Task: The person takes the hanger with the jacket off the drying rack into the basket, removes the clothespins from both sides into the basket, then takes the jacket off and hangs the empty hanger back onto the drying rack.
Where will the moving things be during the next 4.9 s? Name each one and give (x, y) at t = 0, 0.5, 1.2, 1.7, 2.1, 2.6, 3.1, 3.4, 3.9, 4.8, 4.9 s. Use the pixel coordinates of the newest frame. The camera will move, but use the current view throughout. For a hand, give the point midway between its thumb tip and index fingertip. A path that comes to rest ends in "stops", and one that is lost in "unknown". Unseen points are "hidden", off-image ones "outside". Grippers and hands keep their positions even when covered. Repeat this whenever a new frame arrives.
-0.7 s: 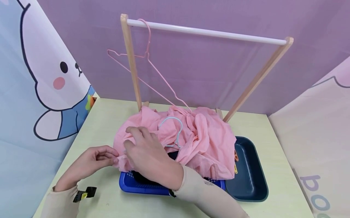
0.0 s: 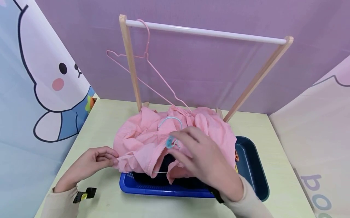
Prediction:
light blue clothespin: (170, 143) (221, 137) (245, 145) (244, 147) hidden hidden hidden hidden hidden hidden hidden
pink jacket: (164, 139) (184, 144) stops
light blue wire hanger: (179, 127) (179, 127) (179, 127) (179, 127) (179, 127) (179, 127) (179, 140) (179, 139) (179, 138) (175, 136) (175, 136)
left hand: (115, 160) (115, 160) (115, 160) (114, 161) (115, 162) (115, 161) (122, 158) (129, 155) (143, 149) (150, 144) (149, 144)
right hand: (167, 144) (221, 139) (245, 146) (243, 149) (241, 146) (214, 163) (209, 163) (210, 162) (211, 159) (200, 151) (197, 149)

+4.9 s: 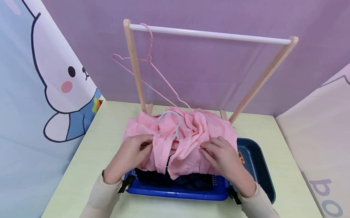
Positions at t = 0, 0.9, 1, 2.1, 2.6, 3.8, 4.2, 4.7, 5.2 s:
light blue wire hanger: (177, 136) (168, 135) (166, 133) (159, 127) (159, 128) (160, 128) (158, 126) (158, 126) (167, 129)
left hand: (152, 144) (145, 140) (144, 140) (139, 137) (139, 136) (139, 137) (139, 136) (139, 137) (147, 139)
right hand: (200, 150) (218, 151) (222, 152) (234, 151) (229, 150) (225, 149) (215, 152) (213, 154) (195, 139)

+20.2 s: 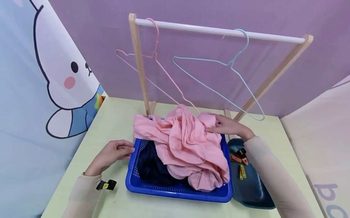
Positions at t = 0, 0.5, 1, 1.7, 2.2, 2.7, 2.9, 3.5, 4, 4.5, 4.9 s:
right hand: (205, 124) (208, 124) (200, 161) (189, 169) (191, 168) (194, 158) (195, 137) (181, 123) (188, 124) (193, 144) (200, 171)

